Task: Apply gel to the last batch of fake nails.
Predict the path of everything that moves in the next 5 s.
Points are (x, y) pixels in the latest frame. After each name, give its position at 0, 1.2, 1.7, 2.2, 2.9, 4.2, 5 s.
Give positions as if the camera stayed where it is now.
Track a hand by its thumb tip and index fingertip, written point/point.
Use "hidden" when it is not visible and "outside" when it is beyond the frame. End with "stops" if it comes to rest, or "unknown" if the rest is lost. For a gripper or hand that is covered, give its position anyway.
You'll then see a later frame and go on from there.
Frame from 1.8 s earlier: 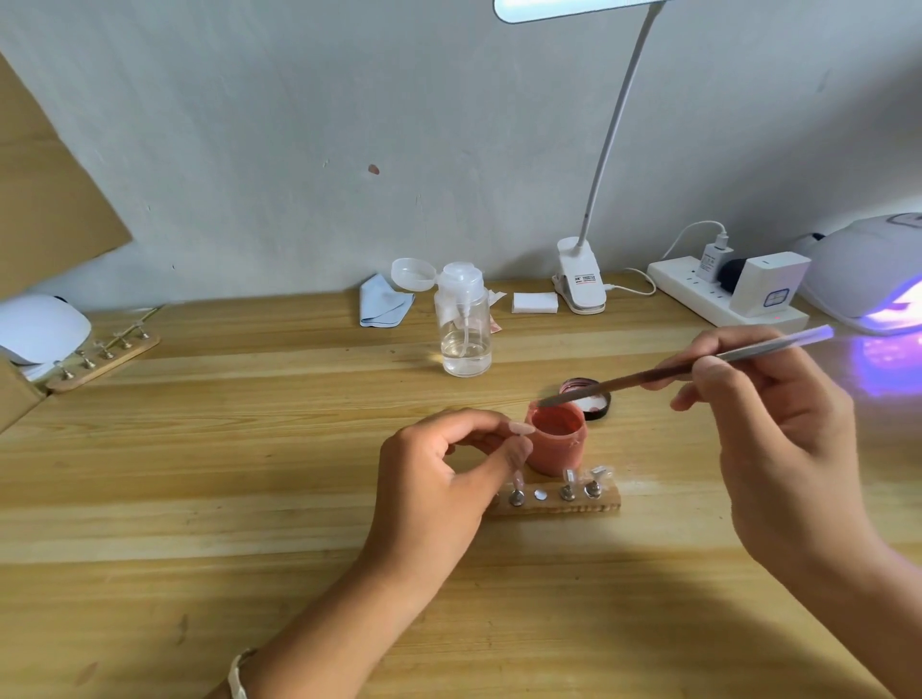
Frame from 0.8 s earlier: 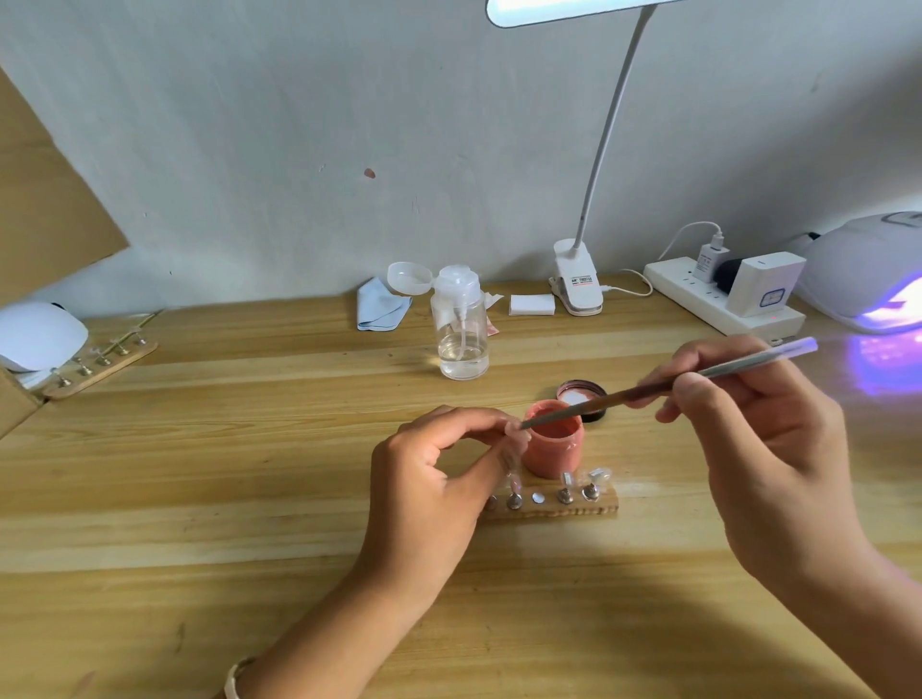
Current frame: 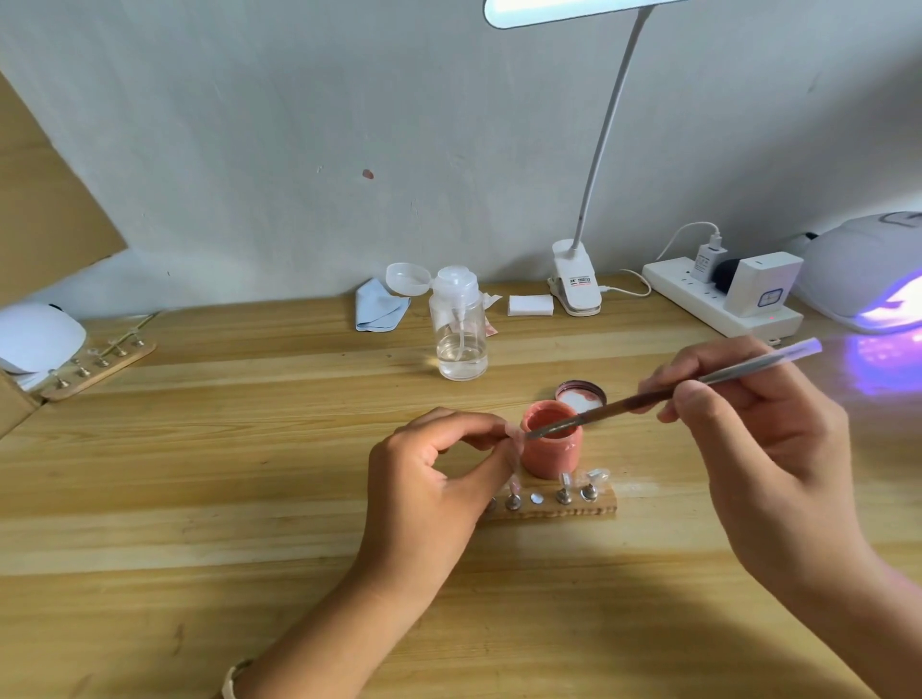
nail gel brush: (673, 391) (665, 402) (695, 393) (677, 379) (718, 361) (672, 375) (639, 379)
wooden nail stand holder: (543, 503) (543, 503) (543, 503) (543, 503) (543, 503) (533, 516) (518, 524)
fake nail on metal peg: (514, 435) (507, 440) (511, 431) (510, 430) (549, 477) (516, 512) (516, 512)
fake nail on metal peg: (565, 489) (565, 489) (565, 489) (565, 489) (565, 489) (549, 502) (536, 463)
left hand: (520, 445)/(517, 435) (517, 452)/(517, 441) (517, 440)/(523, 435) (520, 439)/(523, 428) (555, 487)/(557, 474) (570, 535)/(551, 487) (552, 476)/(543, 472)
right hand: (682, 385)/(669, 382) (671, 397)/(670, 397) (697, 384)/(688, 388) (689, 374)/(682, 373) (736, 350)/(729, 352) (667, 366)/(669, 371) (629, 376)/(630, 383)

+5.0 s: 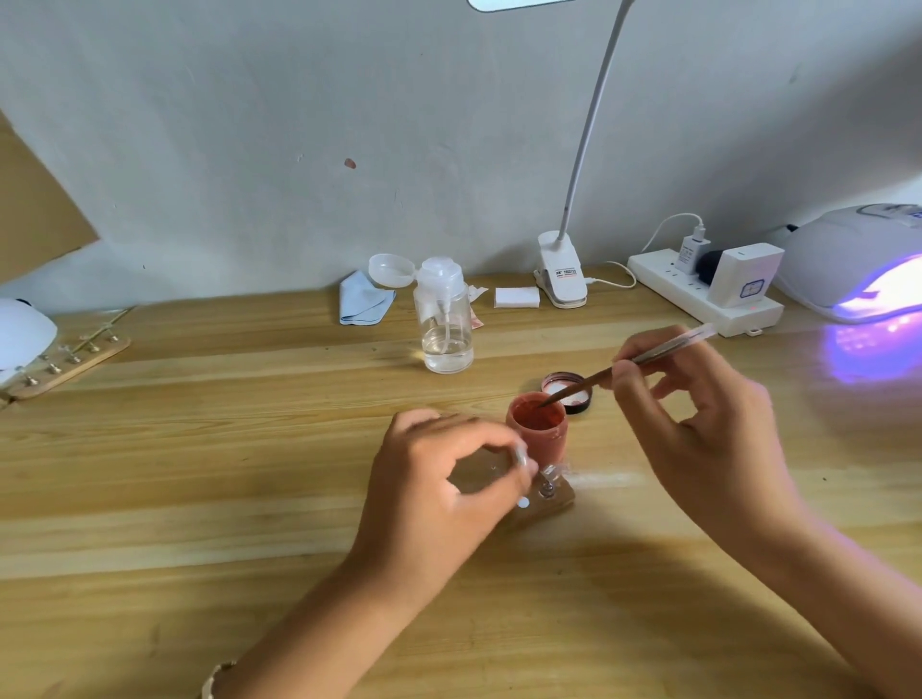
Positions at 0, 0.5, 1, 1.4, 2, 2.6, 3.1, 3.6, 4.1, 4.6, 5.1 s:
nail gel brush: (624, 369) (642, 364) (634, 375) (629, 377) (657, 370) (634, 373) (655, 378) (676, 372) (663, 373) (649, 376) (644, 370)
fake nail on metal peg: (521, 455) (494, 424) (496, 427) (497, 426) (499, 427) (502, 427) (504, 429) (504, 429) (503, 429) (503, 430) (496, 425)
left hand: (537, 468)/(528, 464) (506, 438)/(497, 429) (508, 441)/(499, 427) (509, 441)/(501, 429) (512, 445)/(506, 433) (509, 443)/(504, 431) (512, 443)/(506, 432) (515, 447)/(509, 435) (515, 448)/(506, 437) (510, 447)/(505, 431) (501, 435)/(498, 419)
right hand: (614, 366)/(615, 373) (672, 357)/(655, 353) (645, 368)/(640, 363) (653, 371)/(634, 367) (681, 363)/(662, 358) (649, 367)/(640, 367) (665, 375)/(656, 371) (691, 365)/(676, 366) (679, 367)/(666, 363) (665, 370)/(650, 369) (669, 363)/(651, 361)

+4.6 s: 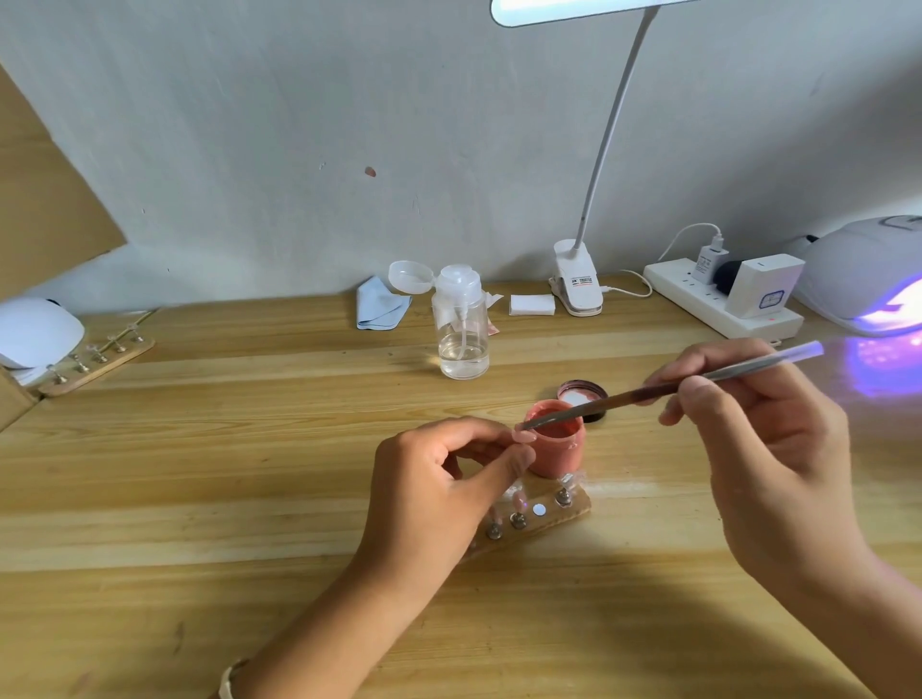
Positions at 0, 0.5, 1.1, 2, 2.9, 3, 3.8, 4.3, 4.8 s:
nail gel brush: (671, 386) (667, 380) (690, 384) (713, 367) (697, 375) (685, 375) (626, 397) (655, 383) (674, 384)
fake nail on metal peg: (523, 437) (516, 432) (517, 437) (552, 494) (547, 503) stops
fake nail on metal peg: (496, 525) (496, 525) (496, 525) hidden hidden hidden (508, 527) (511, 462) (493, 422)
left hand: (529, 454)/(524, 438) (520, 442)/(518, 426) (520, 437)/(516, 421) (556, 505)/(555, 499) (516, 547)/(503, 514) (512, 542)/(505, 516) (508, 544)/(501, 534) (518, 465)/(508, 460) (486, 439)/(502, 432)
right hand: (687, 381)/(672, 380) (692, 375)/(674, 372) (714, 376)/(696, 376) (739, 361)/(725, 357) (712, 364)/(702, 365) (691, 369)/(684, 371) (620, 406)/(616, 399) (645, 382)/(643, 391) (679, 388)/(657, 388)

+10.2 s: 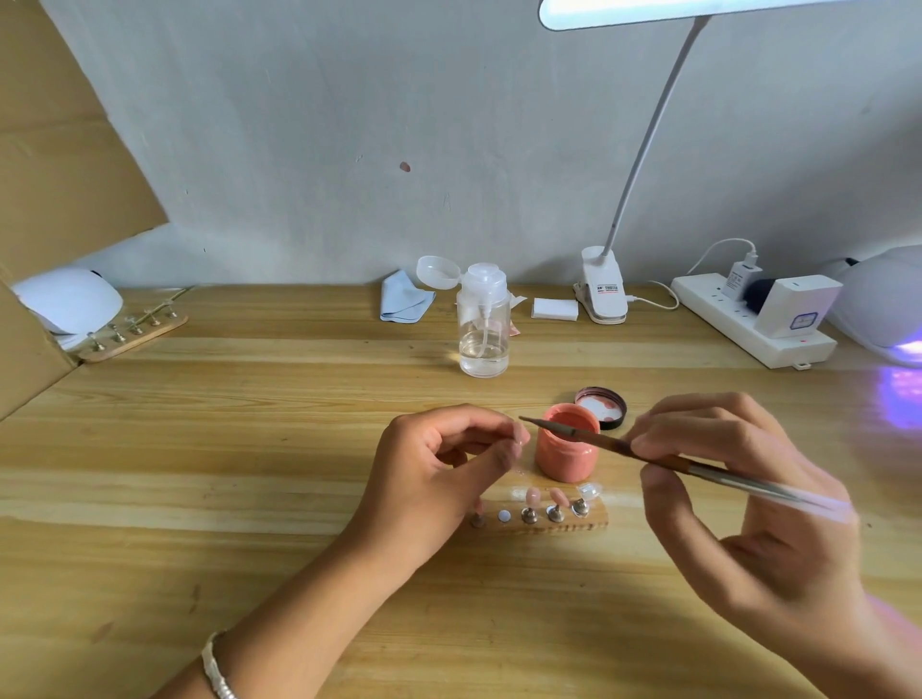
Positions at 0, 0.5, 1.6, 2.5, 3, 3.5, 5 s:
nail gel brush: hidden (681, 476) (688, 472) (689, 475) (668, 465) (674, 460) (722, 415)
fake nail on metal peg: hidden (514, 428) (515, 424) (517, 425) (519, 430) (522, 430) (518, 513)

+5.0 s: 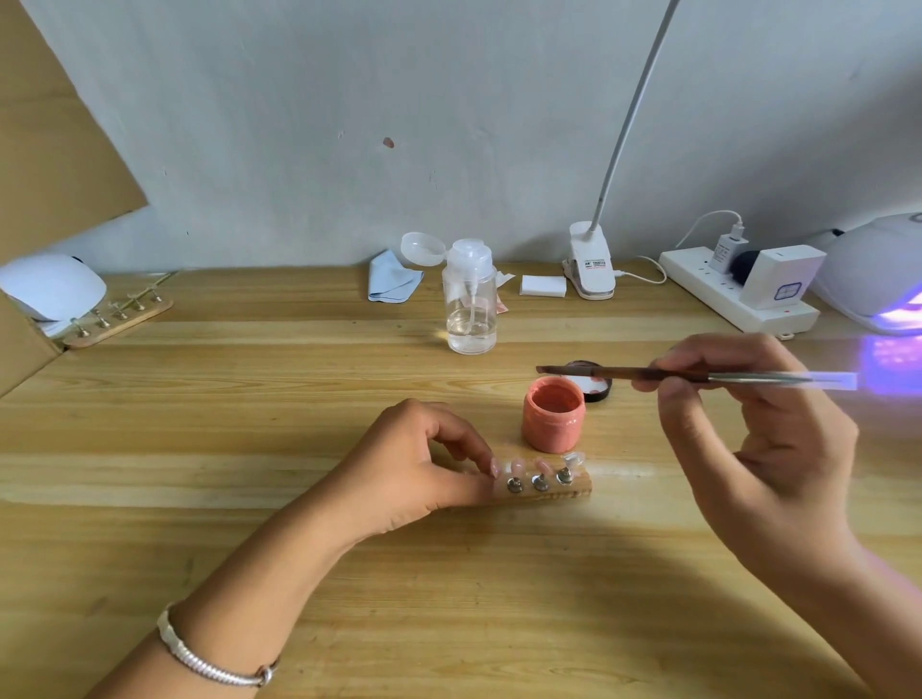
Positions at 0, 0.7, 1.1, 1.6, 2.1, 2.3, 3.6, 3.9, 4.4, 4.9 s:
nail gel brush: (696, 376) (702, 364) (699, 362) (687, 361) (627, 370) (621, 372) (656, 358) (653, 360) (659, 359) (670, 353)
wooden nail stand holder: (519, 489) (518, 487) (501, 499) stops
fake nail on metal peg: (493, 471) (472, 486) stops
fake nail on metal peg: (569, 467) (569, 467) (569, 467) (554, 476) (539, 427) (501, 388) (519, 398) stops
left hand: (500, 491)/(497, 477) (493, 512)/(495, 482) (535, 519)/(525, 458) (574, 498)/(550, 472) (534, 436)/(528, 433) (505, 404)/(505, 397) (521, 414)/(524, 403) stops
right hand: (671, 380)/(667, 366) (683, 368)/(678, 357) (677, 363)/(675, 355) (667, 368)/(660, 362) (608, 382)/(609, 381) (601, 386)/(601, 382) (663, 356)/(653, 355) (658, 356)/(651, 353) (660, 353)/(661, 351) (678, 349)/(677, 343)

